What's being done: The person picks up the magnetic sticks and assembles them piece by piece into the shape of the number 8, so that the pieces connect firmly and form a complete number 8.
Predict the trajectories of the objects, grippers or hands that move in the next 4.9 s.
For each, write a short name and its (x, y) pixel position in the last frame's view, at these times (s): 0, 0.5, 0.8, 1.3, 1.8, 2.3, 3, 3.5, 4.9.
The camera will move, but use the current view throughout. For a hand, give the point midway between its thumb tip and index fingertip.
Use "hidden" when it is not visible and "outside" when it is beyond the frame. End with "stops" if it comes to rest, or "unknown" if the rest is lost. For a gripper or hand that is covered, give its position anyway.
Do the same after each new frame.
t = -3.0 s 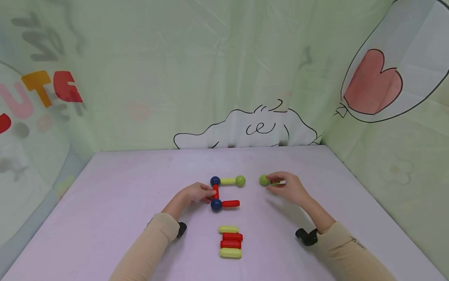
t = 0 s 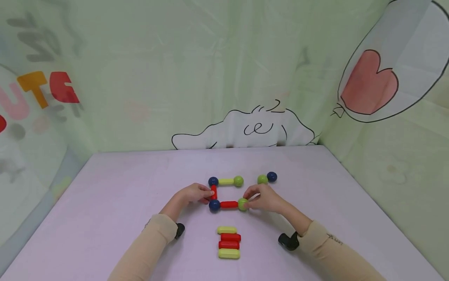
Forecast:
yellow magnetic stick: (227, 230) (227, 230) (227, 230) (227, 230) (227, 230) (226, 230) (228, 221) (238, 204) (242, 190)
right hand: (254, 203) (254, 202) (256, 201) (249, 207) (237, 222) (235, 229) (236, 221) (246, 203) (253, 188)

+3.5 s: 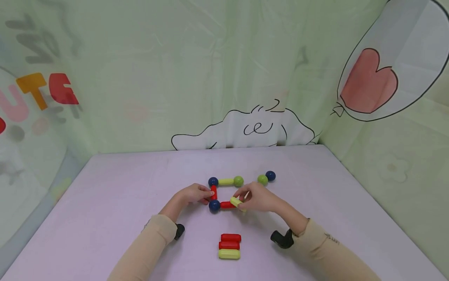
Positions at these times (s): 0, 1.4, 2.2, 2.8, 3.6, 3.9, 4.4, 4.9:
magnetic stick and ball assembly: (224, 205) (226, 205) (227, 201) (228, 194) stops
green magnetic ball: hidden (243, 204) (244, 202) (243, 194) stops
yellow magnetic stick: (238, 204) (242, 190) (241, 189) (241, 183) stops
red magnetic stick: (231, 237) (231, 237) (231, 237) (231, 237) (232, 238) (225, 229) (215, 215) (215, 208)
left hand: (224, 194) (224, 195) (224, 191) (227, 196) (241, 238) (235, 230) (225, 215) (223, 207)
right hand: (246, 203) (253, 188) (252, 187) stops

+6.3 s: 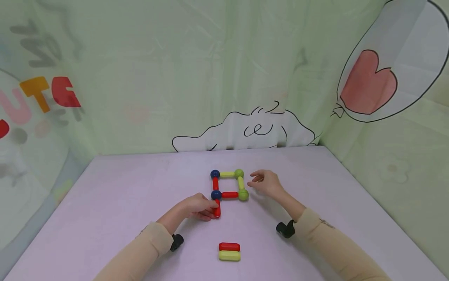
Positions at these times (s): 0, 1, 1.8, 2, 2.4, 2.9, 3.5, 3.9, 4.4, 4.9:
green magnetic ball: hidden (263, 182) (255, 198) (251, 205) (239, 216) (223, 224) (217, 223) stops
left hand: (227, 207) (227, 208) (227, 208) (227, 208) (227, 208) (227, 208) (227, 208) (227, 208) (226, 217) (226, 222)
right hand: (260, 179) (272, 178) (263, 196) (260, 202) (247, 213) (233, 221) (228, 221) (227, 221) (232, 223) (238, 240)

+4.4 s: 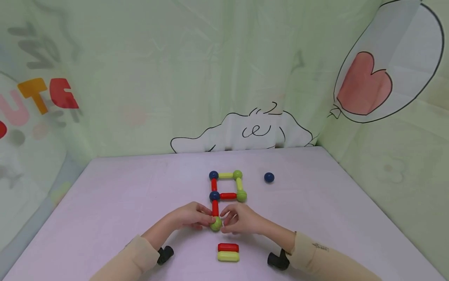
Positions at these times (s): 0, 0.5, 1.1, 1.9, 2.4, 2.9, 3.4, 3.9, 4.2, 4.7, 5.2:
red magnetic stick: (228, 247) (228, 247) (228, 247) (233, 226) (231, 223) stops
right hand: (231, 224) (237, 241) (239, 245) (244, 226) (242, 222) (243, 221) (251, 213) (266, 191) (276, 178) (279, 173) (278, 175)

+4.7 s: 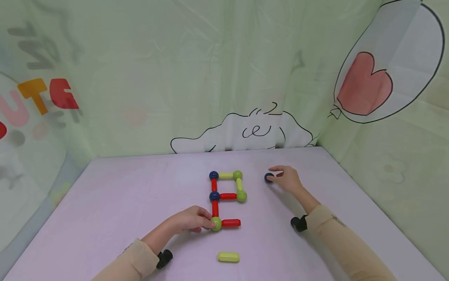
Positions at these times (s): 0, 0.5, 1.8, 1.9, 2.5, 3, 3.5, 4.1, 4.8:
blue magnetic ball: (269, 178) (270, 178) (254, 208) (252, 212) (246, 220) stops
right hand: (279, 173) (278, 175) (263, 207) (261, 210) (255, 219) (256, 220) (251, 221) (236, 245) (234, 256)

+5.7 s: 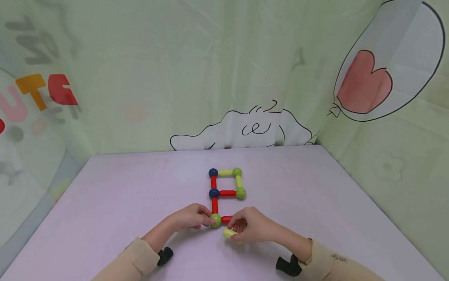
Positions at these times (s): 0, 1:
yellow magnetic stick: (232, 234) (244, 202)
right hand: (239, 234) (254, 199)

